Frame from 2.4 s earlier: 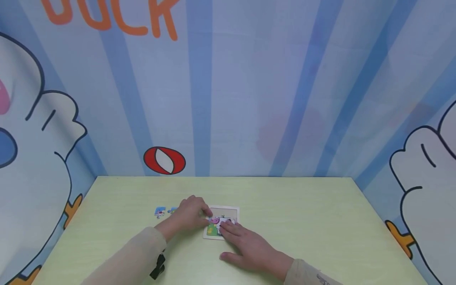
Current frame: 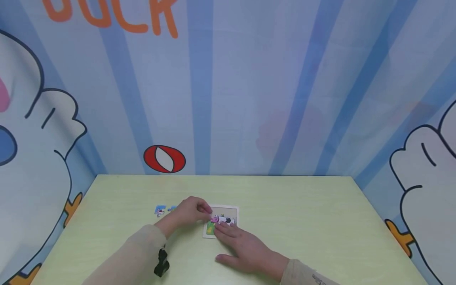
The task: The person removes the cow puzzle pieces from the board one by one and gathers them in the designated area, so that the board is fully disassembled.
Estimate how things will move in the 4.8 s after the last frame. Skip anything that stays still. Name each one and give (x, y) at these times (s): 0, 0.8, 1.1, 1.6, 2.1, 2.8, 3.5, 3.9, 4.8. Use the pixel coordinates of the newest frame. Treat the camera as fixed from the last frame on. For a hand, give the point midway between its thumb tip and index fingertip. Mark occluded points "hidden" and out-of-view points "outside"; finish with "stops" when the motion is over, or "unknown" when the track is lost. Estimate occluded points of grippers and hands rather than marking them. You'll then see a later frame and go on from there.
pink cow snout puzzle piece: (213, 219) (210, 209) (202, 207) (187, 211) (168, 216) (157, 224) stops
left hand: (212, 209) (209, 202) (203, 200) (188, 202) (170, 208) (160, 214) stops

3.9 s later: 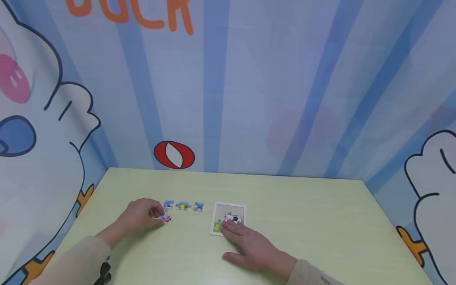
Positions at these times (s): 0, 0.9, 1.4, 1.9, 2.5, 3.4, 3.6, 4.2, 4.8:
left hand: (168, 214) (169, 213) (181, 207) (205, 201) (221, 202) (229, 210) stops

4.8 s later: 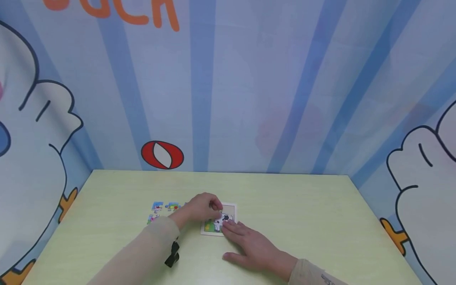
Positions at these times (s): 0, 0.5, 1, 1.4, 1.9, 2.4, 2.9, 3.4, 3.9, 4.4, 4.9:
white cow body puzzle piece: (220, 219) (220, 219) (219, 217) (210, 216) (190, 212) (177, 216) (169, 221) stops
left hand: (222, 208) (222, 206) (221, 204) (213, 201) (195, 198) (182, 202) (175, 206) (174, 208) (174, 208) (174, 216) (172, 214)

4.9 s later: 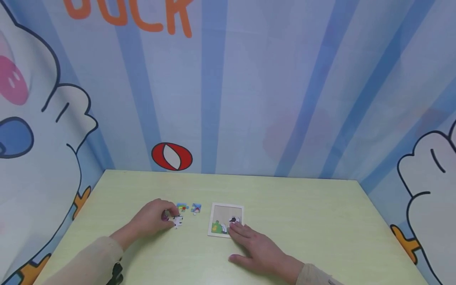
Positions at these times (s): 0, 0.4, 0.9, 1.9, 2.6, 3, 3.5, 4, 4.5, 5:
left hand: (180, 214) (180, 214) (180, 213) (204, 199) (224, 204) (229, 208) (232, 212) stops

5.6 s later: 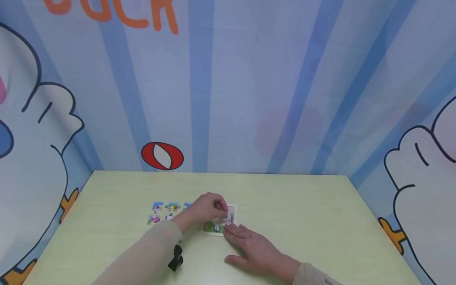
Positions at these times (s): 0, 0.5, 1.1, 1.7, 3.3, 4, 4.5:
black-spotted cow rump puzzle piece: (227, 219) (216, 216) (190, 217) (183, 221) stops
left hand: (226, 208) (216, 204) (193, 207) (185, 212) (187, 215) (201, 208) (211, 212)

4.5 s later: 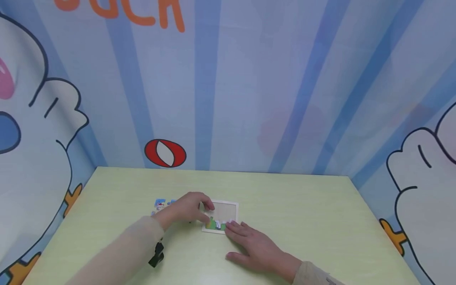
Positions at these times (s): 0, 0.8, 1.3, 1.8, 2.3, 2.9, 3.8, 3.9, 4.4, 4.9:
green grass corner puzzle piece: (211, 224) (211, 224) (211, 224) (211, 224) (211, 225) (211, 225) (209, 223) (207, 222) (188, 219) (164, 227)
left hand: (213, 210) (213, 215) (213, 215) (213, 215) (213, 214) (214, 212) (211, 210) (210, 209) (194, 206) (172, 213)

